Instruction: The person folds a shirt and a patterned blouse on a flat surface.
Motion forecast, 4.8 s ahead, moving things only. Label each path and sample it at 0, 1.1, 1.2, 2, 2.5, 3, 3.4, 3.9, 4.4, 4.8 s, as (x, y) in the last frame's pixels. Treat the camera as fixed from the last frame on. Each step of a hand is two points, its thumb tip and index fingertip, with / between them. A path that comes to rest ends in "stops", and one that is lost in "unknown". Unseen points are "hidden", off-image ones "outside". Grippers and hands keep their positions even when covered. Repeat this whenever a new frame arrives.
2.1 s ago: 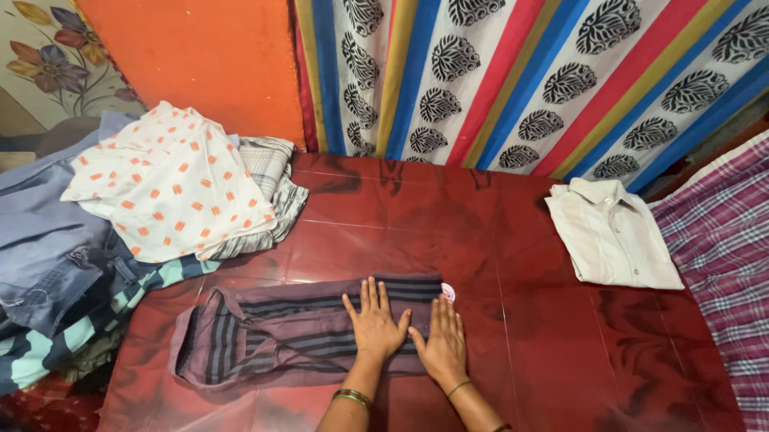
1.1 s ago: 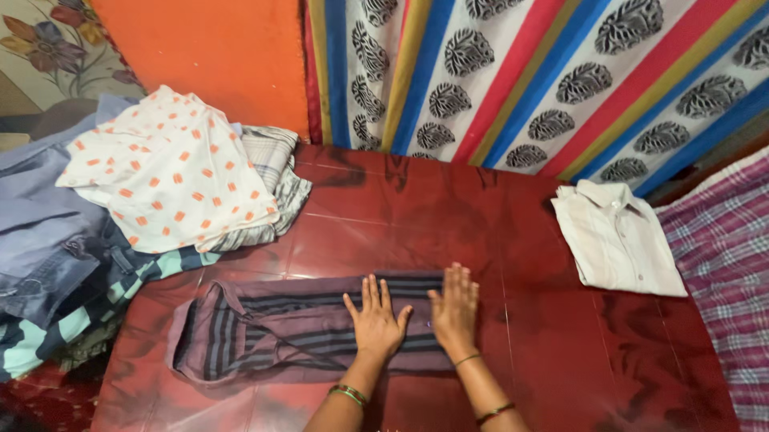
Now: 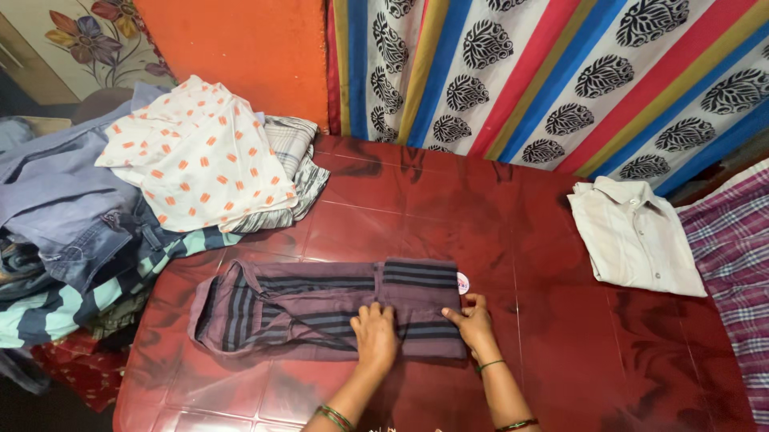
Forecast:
purple shirt with dark stripes: (333, 310) (333, 308) (332, 310) (334, 310) (388, 299) (367, 291) (336, 284) (321, 287) (328, 306) (360, 295)
left hand: (387, 326)/(390, 310) (389, 305)/(382, 304) (389, 304)/(379, 306) (392, 325)/(382, 294) (430, 293)/(430, 281) (344, 263)/(351, 261) (299, 271)/(297, 259) (274, 276)/(274, 255) (274, 289)/(277, 270) (312, 265)/(308, 258)
right hand: (444, 311)/(465, 297) (441, 312)/(464, 300) (442, 312)/(466, 300) (445, 311)/(454, 300) (488, 291)/(500, 280) (416, 286)/(411, 272) (399, 292)/(394, 274) (401, 262)/(395, 257) (382, 244)/(382, 249) (415, 242)/(417, 244)

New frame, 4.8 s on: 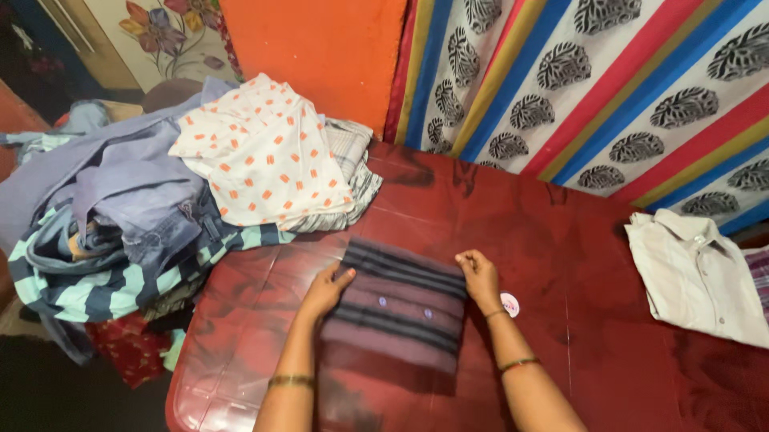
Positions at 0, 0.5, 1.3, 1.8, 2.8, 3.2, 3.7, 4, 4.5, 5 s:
purple shirt with dark stripes: (396, 306) (383, 298) (392, 303) (391, 305) (405, 318) (395, 312) (403, 315) (401, 317) stops
left hand: (354, 271)/(349, 264) (330, 264)/(326, 268) (382, 300)/(386, 284) (393, 300)/(375, 269) (387, 283)/(371, 253) (395, 274)/(384, 248) stops
right hand: (457, 258)/(458, 259) (425, 292)/(427, 274) (410, 305)/(429, 283) (407, 306)/(430, 283) (440, 305)/(443, 307) (398, 270)/(393, 248) (424, 274)/(440, 253) (429, 266)/(432, 238) (393, 288)/(410, 261) (415, 309)/(432, 284)

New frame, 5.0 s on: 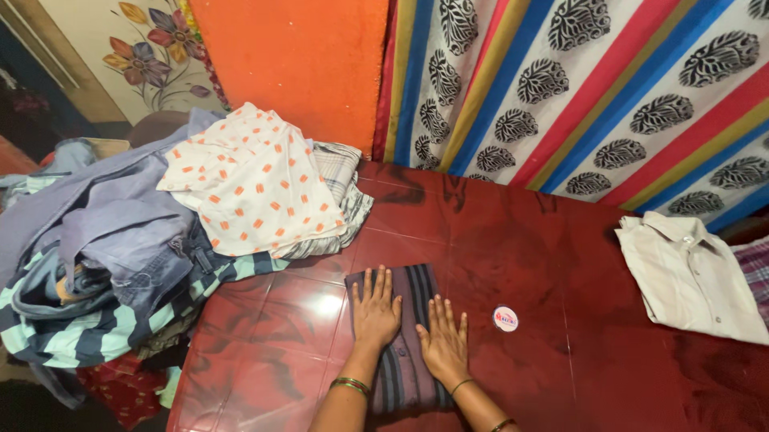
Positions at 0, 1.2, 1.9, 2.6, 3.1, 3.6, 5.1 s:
purple shirt with dark stripes: (401, 340) (399, 335) (419, 333) (425, 329) (427, 321) (419, 322) (427, 339)
left hand: (400, 297)/(388, 269) (380, 308)/(359, 283) (425, 334)/(397, 305) (448, 364)/(432, 323) (422, 428)/(414, 393) (406, 361)/(397, 366) (389, 339)/(368, 299)
right hand: (419, 327)/(434, 301) (389, 301)/(386, 277) (425, 295)/(434, 272) (429, 292)/(440, 270) (434, 283)/(443, 261) (434, 257)/(448, 245) (511, 316)/(497, 302)

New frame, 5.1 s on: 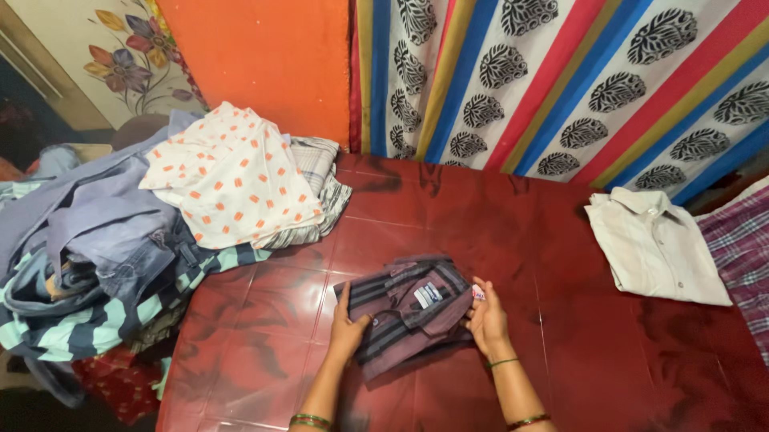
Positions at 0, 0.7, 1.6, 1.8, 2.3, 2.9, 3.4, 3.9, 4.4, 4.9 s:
purple shirt with dark stripes: (406, 316) (411, 315) (409, 311) (409, 316) (410, 328) (422, 327) stops
left hand: (371, 317)/(349, 281) (385, 312)/(367, 286) (402, 303)/(389, 280) (406, 306)/(387, 281) (420, 335)/(385, 304) (368, 310)/(385, 288) (408, 294)/(409, 286) (410, 292)/(419, 286) (399, 304)/(410, 299) (402, 317)/(420, 300)
right hand: (485, 288)/(473, 276) (466, 307)/(476, 280) (455, 284)/(454, 269) (484, 311)/(483, 312) (464, 322)/(472, 311) (466, 278)/(467, 273) (380, 386)/(379, 354) (421, 352)/(426, 342) (420, 350)/(418, 333) (420, 338)/(419, 323)

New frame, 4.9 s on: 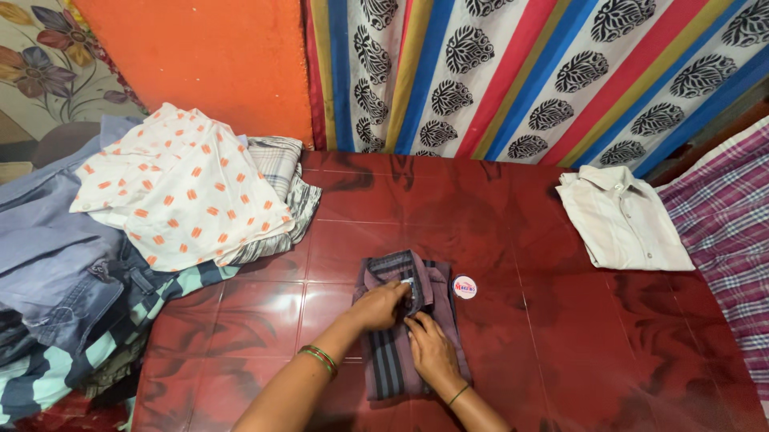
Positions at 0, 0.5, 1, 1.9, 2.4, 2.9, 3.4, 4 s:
left hand: (390, 314)/(406, 296) (409, 300)/(406, 292) (403, 289)/(400, 286) (425, 336)/(406, 302) (429, 337)/(407, 309) (430, 338)/(409, 313) (432, 340)/(411, 313) (432, 339)/(410, 322)
right hand: (411, 334)/(408, 320) (412, 334)/(409, 319) (409, 330)/(406, 308) (423, 280)/(414, 278) (415, 266)/(409, 248) (410, 295)/(421, 268) (421, 272)/(423, 259) (424, 276)/(429, 266)

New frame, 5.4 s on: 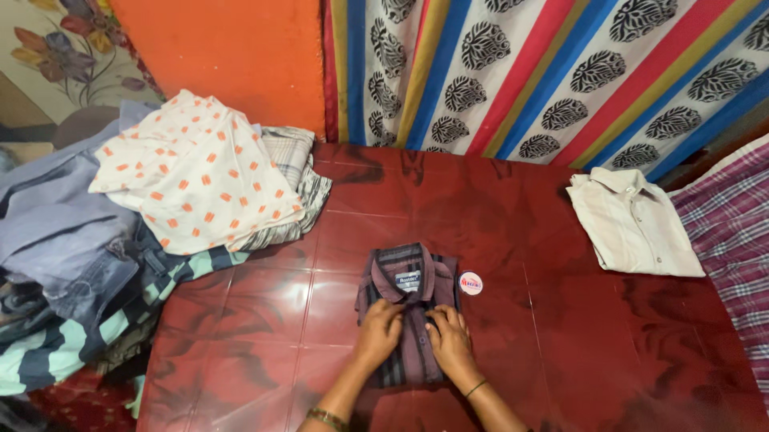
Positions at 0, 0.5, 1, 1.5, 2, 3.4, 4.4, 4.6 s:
left hand: (397, 318)/(398, 305) (370, 285)/(357, 281) (376, 263)/(367, 263) (360, 293)/(356, 295) (379, 321)/(377, 310) (369, 274)/(364, 281) (416, 332)/(410, 298) (419, 337)/(412, 299)
right hand: (429, 325)/(429, 314) (439, 265)/(449, 262) (449, 274)/(457, 271) (448, 305)/(448, 307) (459, 300)/(457, 299) (454, 275)/(449, 282) (433, 320)/(436, 305) (435, 324)/(434, 307)

